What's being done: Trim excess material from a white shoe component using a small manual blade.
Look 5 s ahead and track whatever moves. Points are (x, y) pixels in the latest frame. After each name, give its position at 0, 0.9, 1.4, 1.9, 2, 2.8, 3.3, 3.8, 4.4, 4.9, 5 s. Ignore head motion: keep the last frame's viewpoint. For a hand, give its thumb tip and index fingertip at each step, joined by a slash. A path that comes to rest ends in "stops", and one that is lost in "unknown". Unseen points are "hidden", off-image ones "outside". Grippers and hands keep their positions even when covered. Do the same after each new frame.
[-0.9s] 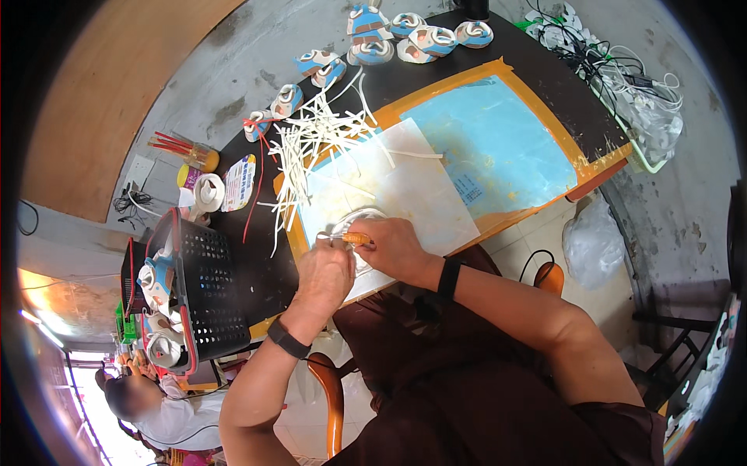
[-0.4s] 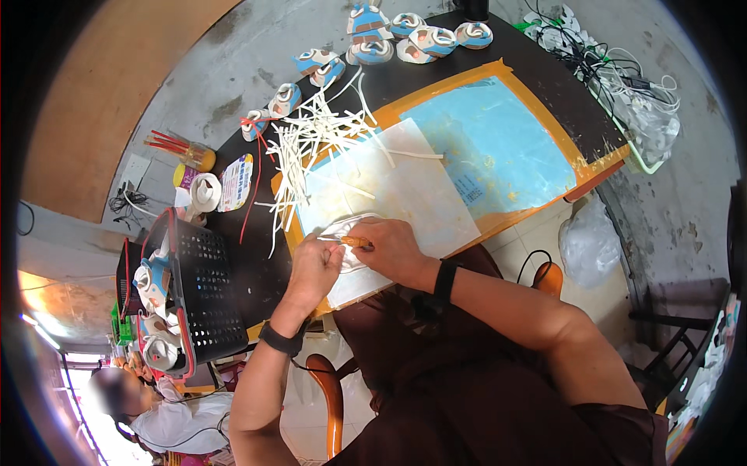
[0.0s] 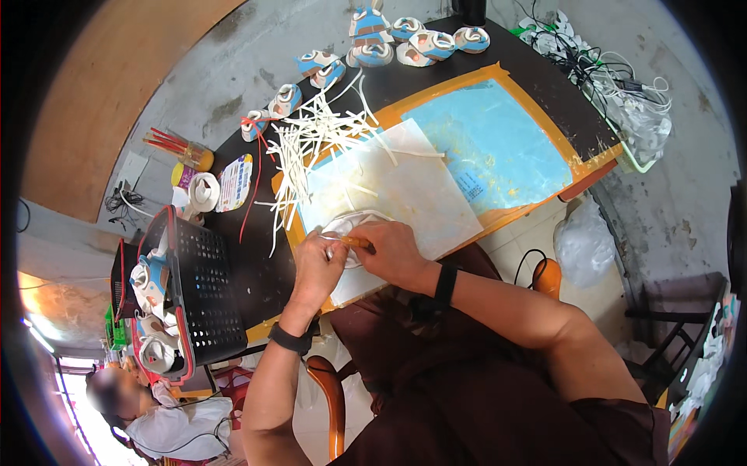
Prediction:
orange-handled trimming blade: (354, 242) (380, 223) (380, 223) (378, 237) (377, 236) (368, 235) (368, 235) (370, 232) (388, 215) (396, 211) (397, 211)
white shoe upper: (351, 235) (365, 232) (365, 231) (361, 232) (361, 230) (357, 230) (359, 229) (356, 233) (361, 237) (366, 234) (368, 234)
left hand: (346, 244)/(343, 247) (356, 235)/(352, 241) (355, 233)/(352, 241) (356, 239)/(351, 245) (355, 240)/(351, 245) (352, 241)/(350, 241) (356, 241)/(351, 236) (356, 253)/(355, 242) (362, 269)/(359, 248) (366, 269)/(365, 244) (366, 267)/(365, 243)
right hand: (355, 248)/(353, 240) (375, 233)/(374, 224) (376, 235)/(378, 227) (376, 247)/(372, 240) (376, 249)/(373, 241) (363, 240)/(371, 234) (365, 237)/(369, 232) (369, 235)/(366, 231) (379, 222)/(381, 212) (388, 219)/(386, 209) (387, 220)/(386, 209)

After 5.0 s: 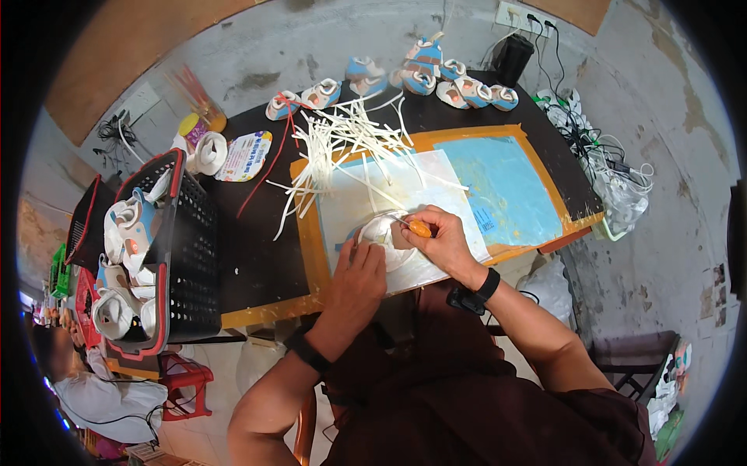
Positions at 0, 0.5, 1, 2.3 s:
orange-handled trimming blade: (416, 227) (416, 215) (399, 220) (424, 213)
left hand: (376, 273)/(381, 249) (372, 270)/(379, 254) (366, 257)/(375, 243) (380, 269)/(381, 231)
right hand: (404, 233)/(405, 223) (403, 222)/(409, 219) (391, 229)/(387, 231) (406, 250)/(407, 232)

